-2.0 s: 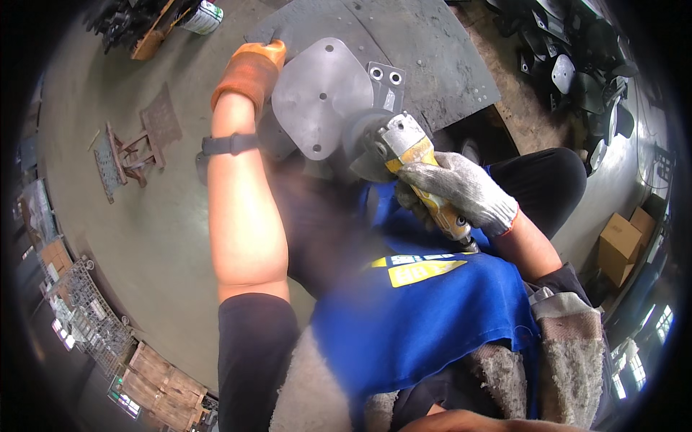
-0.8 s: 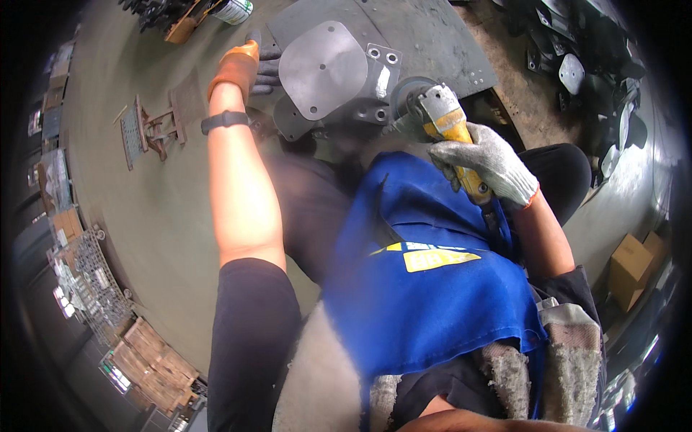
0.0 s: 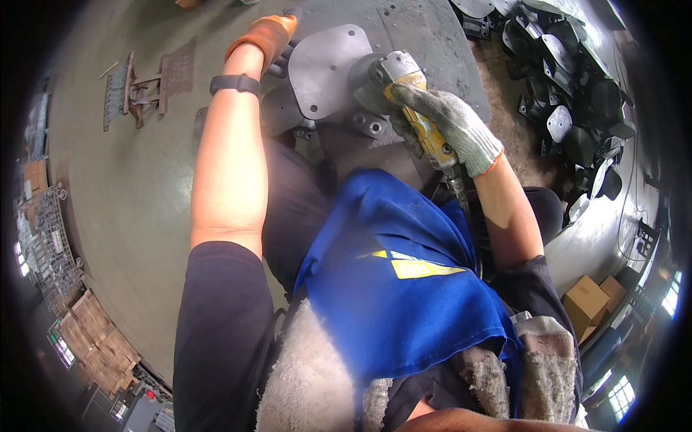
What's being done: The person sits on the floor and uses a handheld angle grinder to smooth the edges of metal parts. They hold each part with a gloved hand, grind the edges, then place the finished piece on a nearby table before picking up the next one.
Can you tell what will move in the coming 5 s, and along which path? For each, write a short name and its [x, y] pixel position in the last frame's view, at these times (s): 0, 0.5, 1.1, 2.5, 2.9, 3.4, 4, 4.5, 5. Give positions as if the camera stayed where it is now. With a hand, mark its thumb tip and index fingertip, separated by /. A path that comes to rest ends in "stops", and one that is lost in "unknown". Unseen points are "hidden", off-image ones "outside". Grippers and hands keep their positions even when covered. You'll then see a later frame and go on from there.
yellow angle grinder: [416, 108] [419, 119] [413, 115] [390, 137] [392, 142] [396, 131] [403, 127] [442, 165] [436, 164]
metal bracket with rounded plate: [334, 71] [335, 72] [335, 72] [335, 74] [337, 75] [340, 78] [339, 80] [341, 74] [319, 69]
left hand: [293, 19]/[280, 38] [292, 20]/[278, 36] [291, 21]/[278, 34] [305, 31]/[287, 45] [310, 32]/[291, 46] [308, 35]/[288, 49] [296, 35]/[281, 47] [316, 35]/[298, 47] [296, 36]/[283, 41]
right hand: [404, 96]/[402, 115] [407, 106]/[404, 126] [398, 102]/[397, 120] [377, 123]/[369, 139] [376, 126]/[371, 141] [385, 114]/[376, 133] [393, 110]/[385, 128] [422, 171]/[418, 174] [420, 160]/[414, 166]

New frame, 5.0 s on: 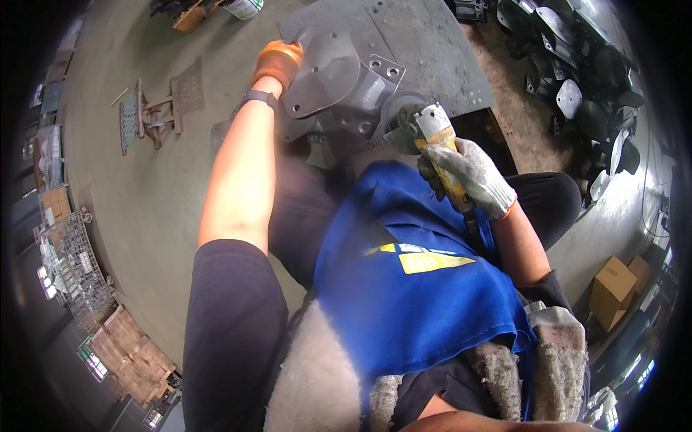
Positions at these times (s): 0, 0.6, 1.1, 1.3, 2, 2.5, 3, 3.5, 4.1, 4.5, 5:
yellow angle grinder: [443, 153] [429, 125] [409, 97] [406, 92] [414, 97] [409, 94] [389, 91] [457, 132] [432, 136] [432, 144] [426, 133]
metal bracket with rounded plate: [324, 73] [328, 71] [335, 70] [336, 69] [341, 68] [342, 67] [340, 67] [339, 71] [328, 77] stops
left hand: [296, 45]/[285, 51] [304, 42]/[294, 49] [316, 36]/[306, 50] [315, 35]/[305, 48] [318, 35]/[307, 47] [317, 36]/[309, 48] [317, 35]/[308, 47] [305, 38]/[295, 53] [296, 41]/[284, 60] [294, 43]/[281, 56] [299, 47]/[284, 52]
right hand: [426, 152]/[424, 157] [418, 123]/[418, 134] [394, 95]/[404, 106] [390, 90]/[404, 104] [400, 95]/[410, 110] [393, 90]/[406, 112] [374, 99]/[387, 106] [444, 129]/[440, 134] [420, 132]/[417, 143] [418, 144]/[419, 151] [416, 137]/[418, 143]

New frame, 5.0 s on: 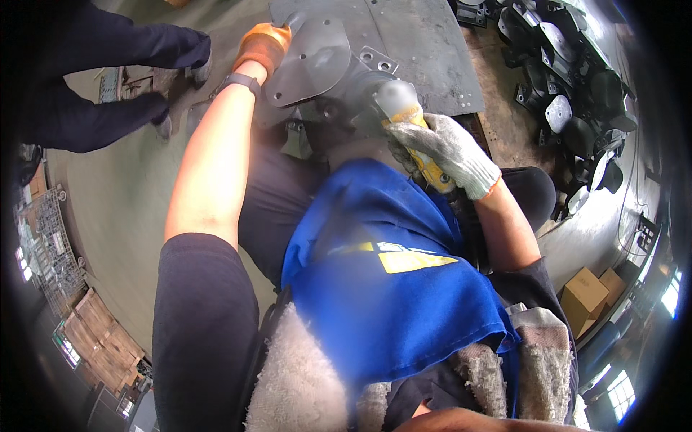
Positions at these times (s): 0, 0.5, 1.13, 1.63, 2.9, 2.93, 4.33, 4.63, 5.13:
yellow angle grinder: [411, 132] [428, 125] [424, 130] [421, 144] [410, 154] [412, 156] [411, 138] [432, 142] [470, 124]
left hand: [288, 31]/[273, 35] [303, 20]/[276, 30] [291, 25]/[275, 31] [290, 28]/[274, 32] [276, 29]/[264, 33] [274, 28]/[262, 33] [276, 32]/[264, 34] [261, 33]/[260, 36] [278, 28]/[269, 30]
right hand: [400, 135]/[400, 141] [416, 123]/[410, 126] [413, 127]/[407, 132] [408, 140]/[406, 147] [395, 156]/[399, 165] [397, 157]/[401, 166] [398, 139]/[401, 149] [423, 136]/[415, 145] [469, 108]/[450, 105]

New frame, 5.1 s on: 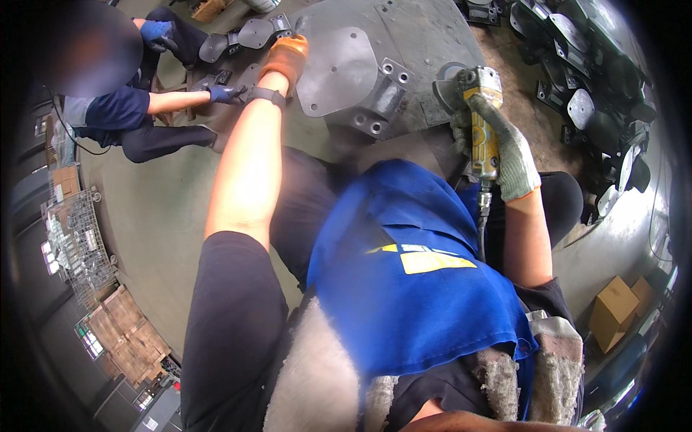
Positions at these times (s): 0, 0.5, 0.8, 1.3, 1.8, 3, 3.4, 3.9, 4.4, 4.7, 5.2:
yellow angle grinder: [483, 119] [490, 139] [485, 143] [472, 150] [481, 129] [434, 160] [424, 146] [426, 149] [485, 124] [484, 107] [450, 98]
metal bracket with rounded plate: [337, 72] [328, 73] [325, 73] [328, 73] [340, 70] [332, 67] [328, 68] [330, 67] [350, 63] [344, 73] [241, 136]
left hand: [298, 41]/[290, 44] [263, 24]/[258, 35] [254, 17]/[252, 21] [267, 21]/[264, 18] [297, 55]/[296, 48] [290, 52]/[292, 46] [292, 54]/[296, 47] [296, 49]/[298, 44] [302, 55]/[305, 47] [312, 53]/[318, 49] [251, 106]/[231, 110]
right hand: [479, 102]/[462, 102] [484, 130]/[470, 128] [479, 140]/[466, 140] [465, 145]/[453, 149] [475, 124]/[465, 121] [414, 174]/[422, 169] [402, 159]/[410, 155] [404, 160]/[411, 159] [470, 122]/[460, 123] [468, 99]/[463, 100] [433, 95]/[434, 98]

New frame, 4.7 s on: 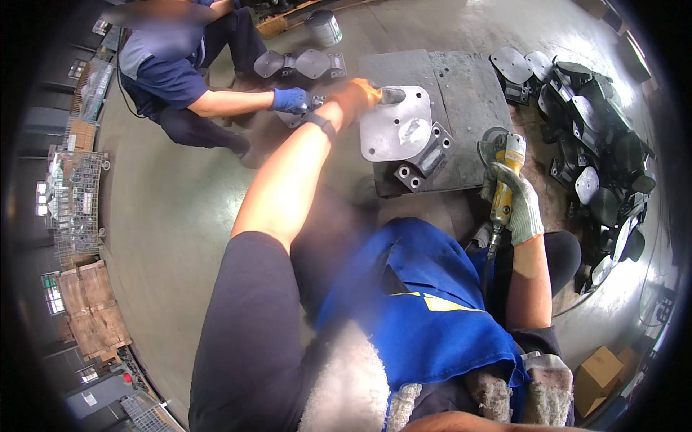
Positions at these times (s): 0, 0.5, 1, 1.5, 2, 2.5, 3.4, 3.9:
yellow angle grinder: [508, 175] [480, 164] [482, 168] [475, 163] [473, 150] [463, 144] [467, 160] [467, 160]
metal bracket with rounded plate: [397, 124] [300, 150] [325, 164] [304, 171] stops
left hand: [366, 98]/[371, 96] [304, 129]/[281, 127] [304, 160]/[300, 157] [314, 132]/[307, 138] [395, 80]/[391, 71] [427, 83]/[422, 84] [470, 101]/[470, 92] [473, 112]/[475, 100]
right hand: [497, 167]/[492, 167] [468, 159]/[467, 162] [471, 161]/[466, 165] [462, 157]/[462, 168] [464, 158]/[474, 159] [459, 163]/[469, 163] [558, 202]/[570, 200] [535, 233]/[546, 242]

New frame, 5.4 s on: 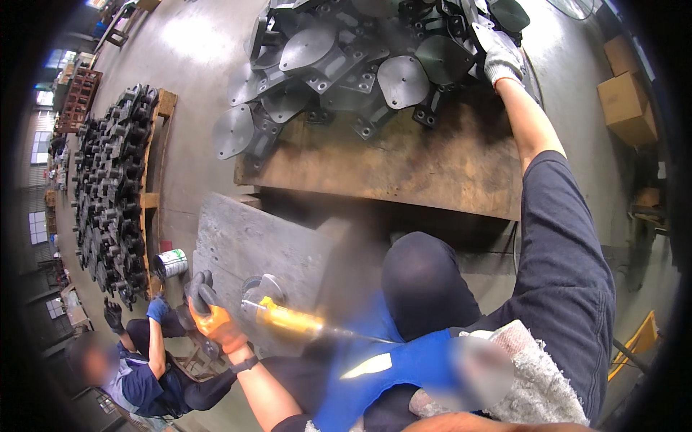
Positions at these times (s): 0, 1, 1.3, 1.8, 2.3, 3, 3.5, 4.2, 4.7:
yellow angle grinder: [287, 318] [287, 318] [287, 318] [287, 318] [273, 311] [284, 342] [291, 348] [263, 353] [244, 352]
metal bracket with rounded plate: [490, 41] [498, 164] [322, 197] [196, 278] [213, 269] [227, 260] [242, 280] [248, 273] [245, 282]
left hand: [203, 289]/[198, 277] [191, 295]/[192, 284] [193, 280]/[204, 270] [180, 274]/[193, 260] [187, 273]/[202, 276] [207, 270]/[213, 276] [215, 289]/[214, 285] [213, 268]/[213, 269] [211, 271]/[214, 271]
right hand: [494, 47]/[495, 44] [514, 143]/[516, 135] [375, 139]/[363, 122] [190, 255]/[199, 236] [291, 296]/[310, 271] [303, 305]/[302, 295] [307, 304]/[307, 301] [282, 324]/[290, 312] [248, 320]/[266, 312]

